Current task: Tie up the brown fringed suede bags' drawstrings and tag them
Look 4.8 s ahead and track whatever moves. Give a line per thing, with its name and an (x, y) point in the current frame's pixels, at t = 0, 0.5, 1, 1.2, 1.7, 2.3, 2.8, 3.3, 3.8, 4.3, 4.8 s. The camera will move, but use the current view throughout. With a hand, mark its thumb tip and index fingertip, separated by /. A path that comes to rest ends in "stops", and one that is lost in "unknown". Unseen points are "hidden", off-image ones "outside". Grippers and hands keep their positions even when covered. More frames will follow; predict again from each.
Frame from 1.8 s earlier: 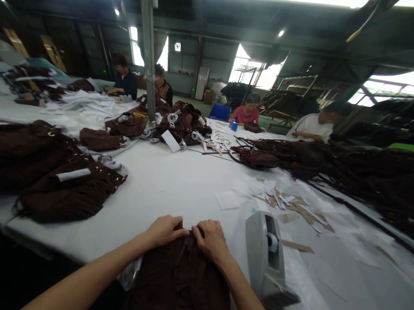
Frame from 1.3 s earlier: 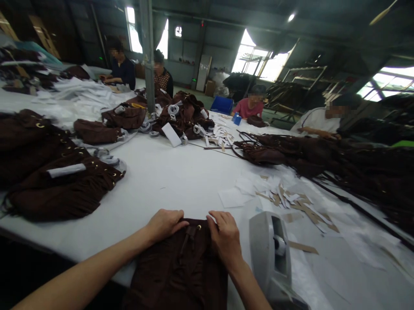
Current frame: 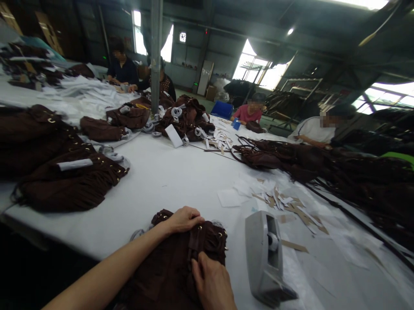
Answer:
brown fringed suede drawstring bag: (178, 265) (178, 263) (181, 268) (181, 270) (177, 267) (178, 262) (176, 270) (178, 281) (177, 279) (176, 280) (176, 273)
left hand: (204, 218)/(196, 225) (215, 232)/(211, 237) (210, 234)/(207, 237) (205, 235)/(200, 237) (203, 231)/(197, 234) (185, 215)/(177, 219) (186, 226)/(186, 242) (190, 236)/(190, 248) (191, 247)/(188, 259) (180, 238)/(190, 258) (189, 249)/(188, 254)
right hand: (199, 259)/(197, 267) (187, 264)/(186, 273) (219, 223)/(214, 232) (217, 224)/(214, 235) (215, 221)/(213, 231) (216, 218)/(215, 231) (193, 263)/(186, 257) (203, 241)/(195, 253) (193, 237)/(191, 255) (193, 236)/(191, 253) (201, 246)/(195, 257)

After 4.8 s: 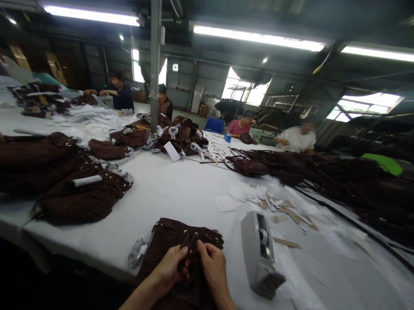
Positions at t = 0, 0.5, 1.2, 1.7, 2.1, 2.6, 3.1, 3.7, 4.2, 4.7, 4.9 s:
brown fringed suede drawstring bag: (180, 267) (184, 255) (184, 265) (182, 270) (182, 278) (184, 277) (183, 275) (183, 274) (183, 273) stops
white wrapping paper sheet: (225, 204) (225, 204) (202, 225) (219, 303) (212, 266) (193, 255) (189, 246) (188, 251) stops
left hand: (190, 244)/(189, 251) (188, 243)/(190, 254) (187, 241)/(188, 250) (185, 241)/(190, 249) (189, 230)/(191, 239) (187, 244)/(190, 257) (192, 260)/(184, 273) (193, 240)/(189, 248) (192, 240)/(189, 243) stops
right hand: (199, 241)/(195, 252) (232, 212)/(231, 211) (211, 219)/(209, 221) (238, 302)/(231, 299) (222, 278)/(217, 274) (199, 261)/(194, 257) (191, 246)/(189, 245) (192, 249)/(189, 243) (200, 253)/(193, 250) (206, 250)/(198, 251) (204, 249)/(199, 249)

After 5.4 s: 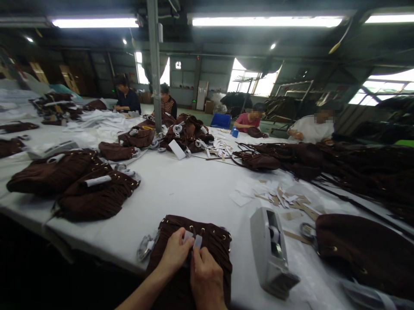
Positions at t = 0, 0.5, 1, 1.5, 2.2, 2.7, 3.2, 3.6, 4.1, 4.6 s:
brown fringed suede drawstring bag: (190, 263) (188, 265) (186, 266) (186, 266) (184, 268) (185, 267) (185, 269) (184, 269) (188, 274) (187, 271)
white wrapping paper sheet: (193, 240) (193, 243) (189, 246) (188, 248) (191, 247) (193, 247) (190, 255) (191, 256) (193, 257) (191, 261)
left hand: (192, 238)/(187, 240) (192, 240)/(188, 245) (194, 239)/(190, 239) (196, 243)/(194, 239) (193, 250)/(195, 238) (192, 257)/(201, 245) (195, 242)/(195, 253) (195, 248)/(194, 257) (196, 249)/(194, 257) (197, 254)/(195, 260)
right hand: (196, 253)/(192, 250) (195, 254)/(191, 249) (200, 249)/(195, 253) (192, 235)/(194, 245) (193, 237)/(198, 250) (199, 233)/(200, 247) (193, 235)/(199, 251) (196, 235)/(199, 254) (227, 241)/(223, 249) (312, 265)/(303, 269)

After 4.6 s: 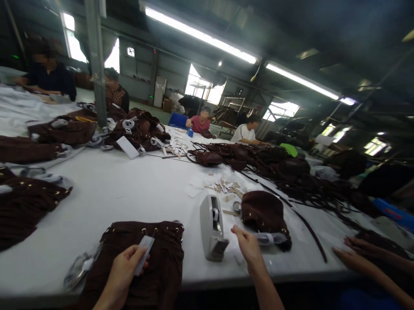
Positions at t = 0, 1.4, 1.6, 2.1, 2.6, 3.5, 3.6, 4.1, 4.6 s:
left hand: (150, 245)/(148, 253) (149, 242)/(147, 250) (149, 239)/(148, 246) (148, 241)/(149, 247) (147, 242)/(149, 247) (148, 238)/(149, 244) (147, 237)/(149, 243) (146, 238)/(152, 240) (148, 239)/(145, 249)
right hand: (234, 225)/(230, 230) (220, 259)/(220, 266) (197, 257)/(197, 261) (149, 240)/(150, 248) (147, 236)/(152, 247) (150, 235)/(162, 233) (151, 233)/(162, 234) (152, 240)/(155, 244) (149, 236)/(149, 253)

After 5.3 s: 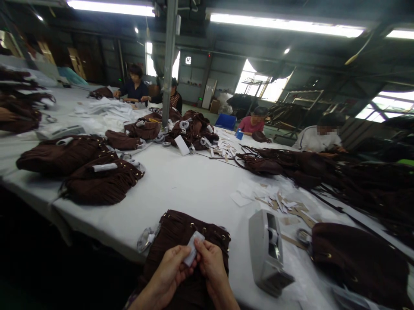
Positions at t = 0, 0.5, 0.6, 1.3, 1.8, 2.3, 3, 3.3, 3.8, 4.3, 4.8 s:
left hand: (192, 245)/(192, 251) (191, 245)/(191, 249) (191, 246)/(191, 249) (187, 248)/(189, 237) (186, 249)/(187, 241) (184, 256)/(191, 254) (189, 247)/(188, 255) (189, 245)/(188, 253) (190, 245)/(188, 259) (190, 251)/(187, 260) (190, 252)/(185, 261)
right hand: (196, 237)/(198, 252) (194, 242)/(191, 251) (190, 248)/(189, 248) (189, 243)/(188, 242) (188, 244)/(187, 247) (197, 240)/(190, 253) (190, 240)/(189, 256) (191, 240)/(190, 256) (191, 241)/(189, 255) (294, 258)/(289, 258) (283, 264)/(280, 264)

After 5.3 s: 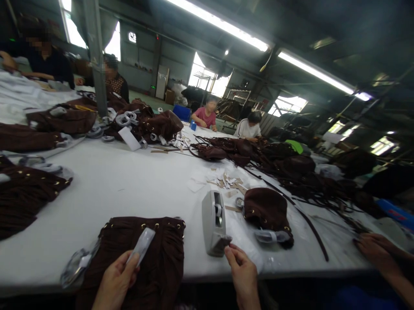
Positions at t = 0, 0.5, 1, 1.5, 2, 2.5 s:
left hand: (140, 253)/(138, 260) (141, 249)/(142, 256) stops
right hand: (227, 248)/(225, 250) (220, 255)/(220, 259) (144, 250)/(143, 260) (142, 245)/(146, 260) (143, 240)/(153, 255) (145, 239)/(154, 245)

